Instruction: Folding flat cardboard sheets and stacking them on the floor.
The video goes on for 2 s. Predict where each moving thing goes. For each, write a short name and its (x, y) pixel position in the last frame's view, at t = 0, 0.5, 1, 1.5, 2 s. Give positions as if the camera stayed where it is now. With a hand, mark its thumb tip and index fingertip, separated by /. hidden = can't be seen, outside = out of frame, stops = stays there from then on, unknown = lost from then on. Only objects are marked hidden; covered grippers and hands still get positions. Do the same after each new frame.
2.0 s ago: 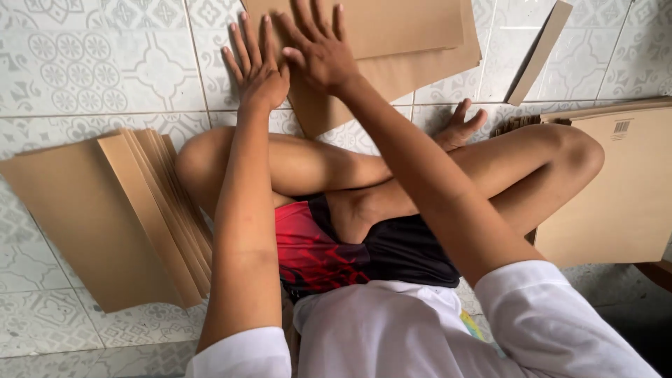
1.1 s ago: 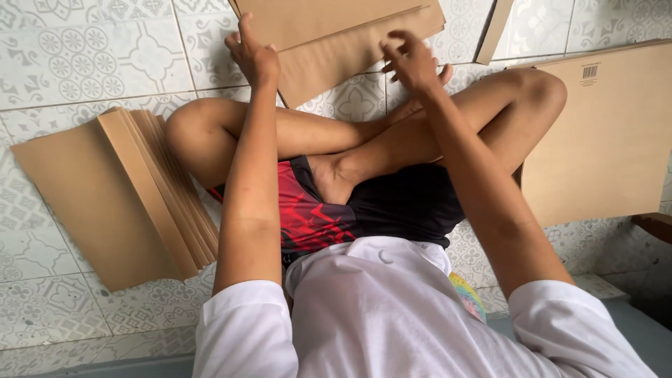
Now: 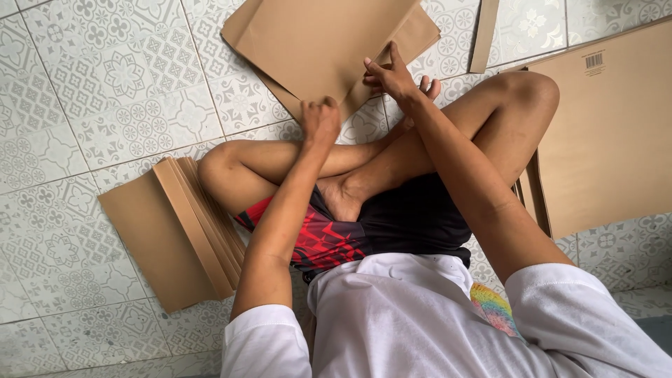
folded brown cardboard sheet: (320, 37) (324, 50) (325, 51) (192, 189) (153, 294)
left hand: (331, 110)/(327, 97) (359, 87)/(346, 70) (269, 71)/(276, 76) (124, 189)/(119, 182) (137, 316)/(114, 315)
right hand: (367, 61)/(388, 43) (382, 66)/(389, 36) (380, 58)/(388, 28) (222, 163)/(210, 146) (188, 304)/(169, 289)

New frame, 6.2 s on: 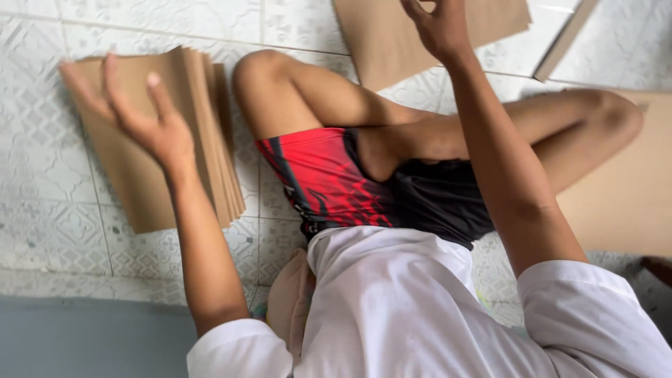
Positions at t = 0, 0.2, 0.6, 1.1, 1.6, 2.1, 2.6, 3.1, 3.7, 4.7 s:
wrinkled brown cardboard sheet: (404, 31) (404, 31) outside outside outside outside outside outside outside outside
left hand: (153, 78)/(117, 57) (279, 8)/outside (341, 30)/(327, 29) (329, 14)/outside (318, 14)/outside (315, 10)/outside (311, 10)/(305, 2) outside outside (345, 3)/outside

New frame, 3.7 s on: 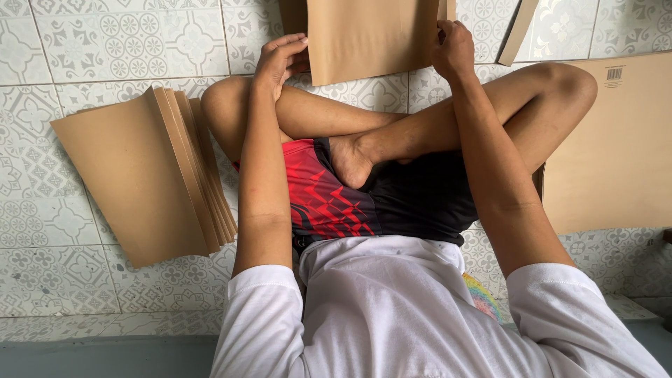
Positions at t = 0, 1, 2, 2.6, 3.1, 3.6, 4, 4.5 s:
wrinkled brown cardboard sheet: (373, 26) (388, 28) (379, 35) (381, 38) (397, 37) (386, 22) (360, 6) outside
left hand: (304, 43)/(307, 37) (312, 55)/(315, 46) (312, 57)/(314, 47) (317, 56)/(315, 44) (309, 53)/(313, 48) (324, 42)/(322, 53) (284, 37)/(284, 41) (281, 28)/(284, 38)
right hand: (433, 35)/(434, 28) (315, 76)/(323, 53) (318, 61)/(316, 60) (319, 55)/(320, 60) (344, 38)/(345, 37) (330, 61)/(333, 58) (442, 35)/(452, 21) (436, 20)/(443, 11)

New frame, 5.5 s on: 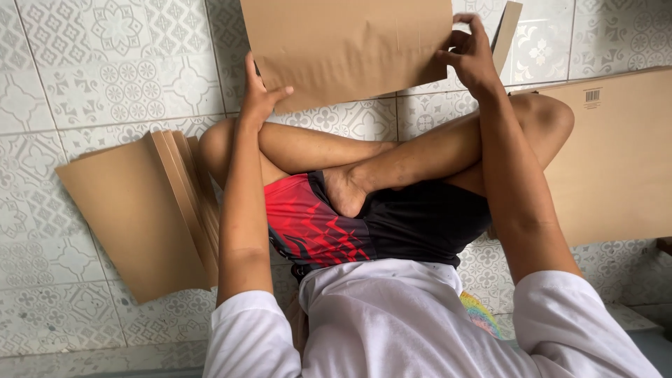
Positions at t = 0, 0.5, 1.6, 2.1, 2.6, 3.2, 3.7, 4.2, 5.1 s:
wrinkled brown cardboard sheet: (349, 37) (352, 33) (354, 33) (355, 35) (354, 37) (364, 33) (360, 41) (352, 43) (360, 43)
left hand: (288, 95)/(256, 49) (290, 85)/(279, 54) (294, 69)/(289, 58) (303, 64)/(298, 61) (304, 60)/(302, 62) (363, 69)/(350, 45) (313, 66)/(318, 65) (286, 78)/(265, 48) (304, 76)/(300, 69)
right hand: (440, 57)/(451, 22) (428, 52)/(430, 28) (418, 46)/(424, 33) (419, 43)/(425, 29) (414, 44)/(423, 23) (408, 50)/(412, 34) (412, 44)/(421, 39) (428, 60)/(442, 25) (416, 51)/(421, 37)

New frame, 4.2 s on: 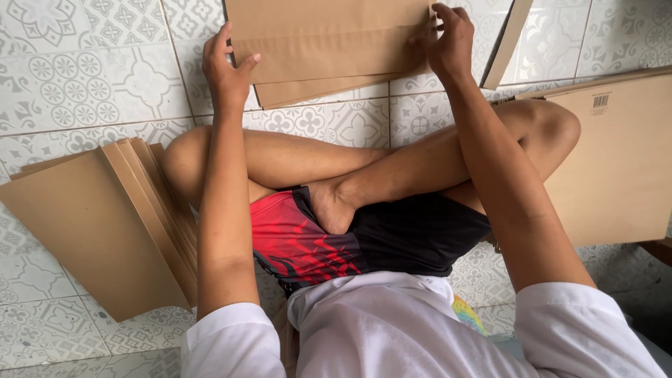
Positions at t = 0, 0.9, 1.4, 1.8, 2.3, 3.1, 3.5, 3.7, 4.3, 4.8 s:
wrinkled brown cardboard sheet: (331, 21) (340, 22) (341, 20) (348, 24) (354, 33) (350, 40) (351, 37) (354, 40) (354, 38) (354, 44)
left hand: (256, 60)/(230, 24) (277, 58)/(272, 50) (339, 57)/(309, 40) (296, 46)/(300, 47) (317, 74)/(308, 57) (306, 73)/(320, 57) (315, 78)/(321, 55) (318, 78)/(326, 52) (322, 81)/(329, 50) (318, 83)/(332, 59)
right hand: (413, 43)/(430, 4) (402, 34)/(408, 18) (404, 35)/(412, 25) (423, 34)/(426, 16) (416, 44)/(393, 28) (406, 55)/(389, 32) (391, 81)/(383, 37) (390, 81)/(397, 33) (369, 100)/(369, 44) (369, 90)/(388, 61)

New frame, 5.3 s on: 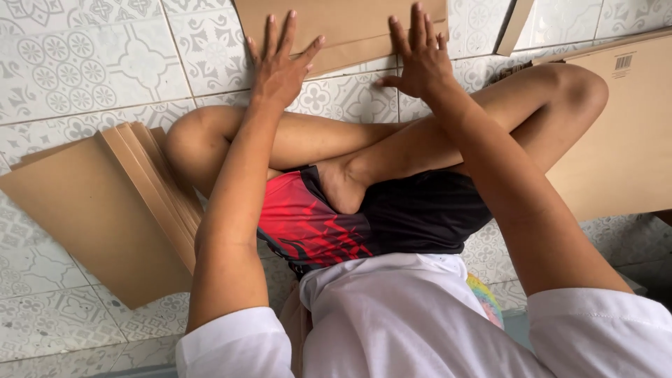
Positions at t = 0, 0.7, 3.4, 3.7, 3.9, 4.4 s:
wrinkled brown cardboard sheet: (341, 19) (346, 15) outside outside outside (351, 1)
left hand: (312, 65)/(323, 33) (296, 56)/(301, 30) (255, 34)/outside (259, 29)/outside (256, 36)/outside (253, 37)/(237, 31)
right hand: (376, 79)/(393, 14) (415, 39)/outside unknown

